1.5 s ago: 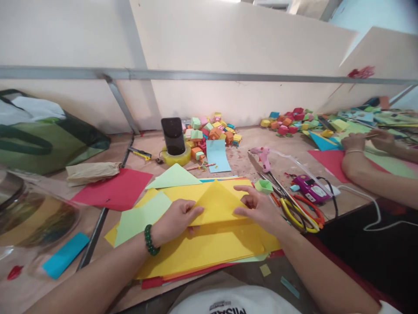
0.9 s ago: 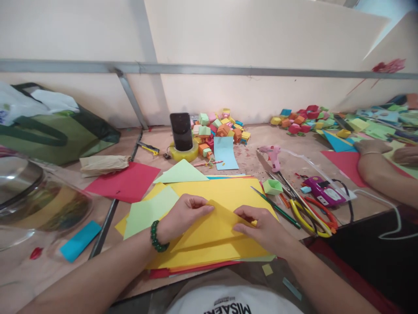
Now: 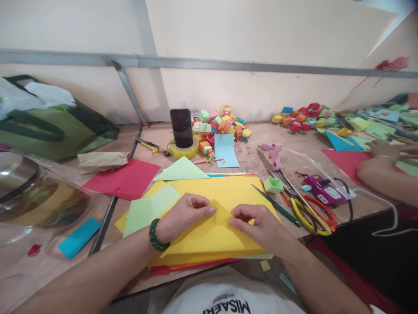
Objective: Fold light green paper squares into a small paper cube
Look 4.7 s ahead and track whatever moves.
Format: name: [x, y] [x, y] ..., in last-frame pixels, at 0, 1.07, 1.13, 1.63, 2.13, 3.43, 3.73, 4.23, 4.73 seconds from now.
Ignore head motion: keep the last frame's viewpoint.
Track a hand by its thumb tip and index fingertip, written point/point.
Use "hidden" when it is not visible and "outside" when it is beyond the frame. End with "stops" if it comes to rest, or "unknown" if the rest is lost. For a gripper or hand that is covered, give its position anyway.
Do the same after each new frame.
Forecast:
yellow paper square: [214, 229] [212, 227] [212, 228] [218, 212] [217, 220] [205, 216] [208, 226] [211, 227] [212, 229]
left hand: [219, 211]/[209, 219] [216, 205]/[196, 215] [215, 204]/[198, 215] [203, 224]/[210, 234] [199, 227]/[210, 236] [179, 239]/[192, 227] [174, 238]/[190, 228] [179, 240]/[192, 224] [169, 242]/[183, 227]
right hand: [230, 219]/[234, 227] [226, 218]/[233, 226] [226, 217]/[233, 226] [231, 207]/[230, 208] unknown

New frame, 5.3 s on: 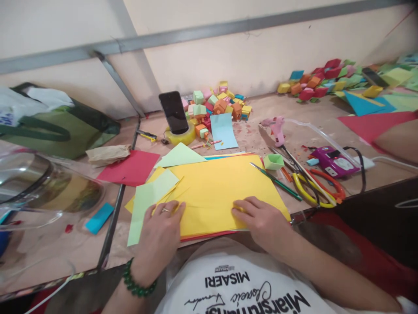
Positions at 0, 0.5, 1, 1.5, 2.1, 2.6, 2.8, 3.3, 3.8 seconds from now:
yellow paper square: [208, 206] [211, 206] [209, 206] [211, 206] [211, 200] [211, 218] [209, 219] [208, 217] [209, 201]
left hand: [172, 216]/[186, 207] [191, 201]/[186, 186] [193, 206]/[194, 193] [200, 196]/[199, 196] [207, 201]/[204, 188] [216, 199]/[204, 207] [213, 197]/[199, 207] [210, 193]/[197, 205] [206, 187]/[208, 178]
right hand: [245, 216]/[232, 213] [252, 209]/[241, 211] [220, 208]/[223, 194] [220, 200]/[225, 181] [225, 198]/[227, 197] [228, 201]/[221, 184] [225, 203]/[219, 184] [222, 197]/[214, 182] [222, 190]/[213, 177]

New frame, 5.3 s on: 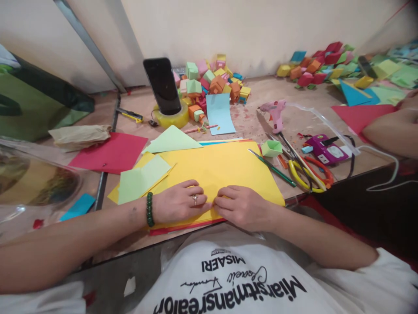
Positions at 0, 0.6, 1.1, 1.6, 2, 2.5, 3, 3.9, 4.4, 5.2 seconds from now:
yellow paper square: [209, 194] [218, 195] [210, 197] [209, 198] [205, 196] [204, 198] [208, 199] [203, 200] [209, 197] [219, 201]
left hand: [205, 206]/[211, 207] [205, 209]/[213, 207] [176, 219]/[187, 214] [179, 238]/[185, 215] [198, 238]/[196, 210] [186, 234]/[186, 213] [177, 234]/[179, 216] [175, 214]/[168, 205] [189, 212]/[193, 204] [197, 235]/[206, 211]
right hand: [218, 212]/[220, 213] [251, 218]/[243, 213] [256, 213]/[245, 210] [262, 202]/[254, 205] [208, 220]/[208, 217] [239, 214]/[236, 212] [264, 208]/[254, 207] [252, 202]/[239, 203] [222, 195]/[220, 170] [242, 213]/[231, 207]

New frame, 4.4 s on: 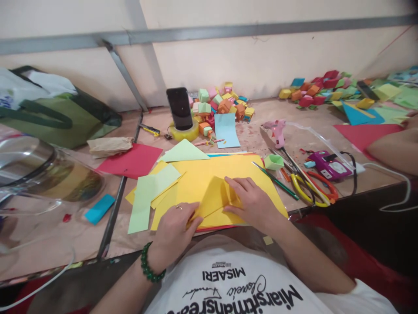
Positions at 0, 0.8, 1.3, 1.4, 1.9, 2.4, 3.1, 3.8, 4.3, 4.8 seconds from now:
yellow paper square: [214, 202] [223, 208] [223, 196] [222, 191] [225, 194] [227, 195] [224, 188] [224, 186] [223, 188] [214, 191]
left hand: [196, 215]/[199, 209] [201, 239]/[210, 216] [200, 199]/[191, 208] [200, 196]/[189, 203] [209, 189]/[204, 196] [214, 187]/[210, 185] [205, 175]/[196, 179] [205, 174]/[195, 180] [203, 175]/[196, 181] [196, 182]/[198, 180]
right hand: [226, 202]/[225, 178] [245, 220]/[234, 214] [244, 194]/[246, 197] [245, 189]/[245, 184] [238, 195]/[244, 185] [241, 188]/[243, 184] [242, 180]/[247, 175] [246, 175]/[247, 177] [245, 174]/[248, 181] [235, 185]/[237, 189]

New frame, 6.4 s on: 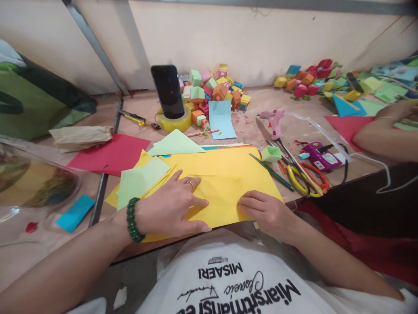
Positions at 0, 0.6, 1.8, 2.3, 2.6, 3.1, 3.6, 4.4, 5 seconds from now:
yellow paper square: [216, 197] [214, 192] [210, 190] [209, 200] [206, 210] [210, 206] [207, 194] [204, 188] [203, 188]
left hand: [209, 228]/[207, 207] [201, 239]/[188, 209] [193, 206]/[189, 186] [180, 207]/[184, 198] [196, 227]/[203, 226] [199, 229]/[209, 214] [185, 197]/[172, 206] [183, 192]/[171, 199] [183, 194]/[174, 199]

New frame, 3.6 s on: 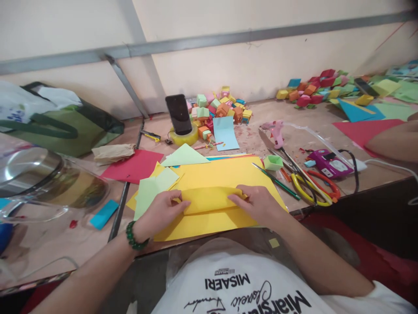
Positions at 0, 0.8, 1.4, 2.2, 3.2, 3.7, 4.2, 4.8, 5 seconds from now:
yellow paper square: [210, 200] [208, 195] [208, 195] [209, 193] [205, 189] [209, 185] [209, 188] stops
left hand: [190, 201]/[179, 210] [189, 198]/[179, 203] [189, 200]/[182, 204] [190, 199]/[184, 202] [185, 187]/[180, 193] [187, 185]/[182, 185] [184, 184]/[179, 189] [182, 184]/[177, 193] [182, 185]/[177, 194]
right hand: [232, 194]/[240, 203] [228, 189]/[227, 182] [228, 191]/[225, 179] [229, 188]/[223, 175] [225, 181]/[230, 176] [229, 175]/[240, 180] stops

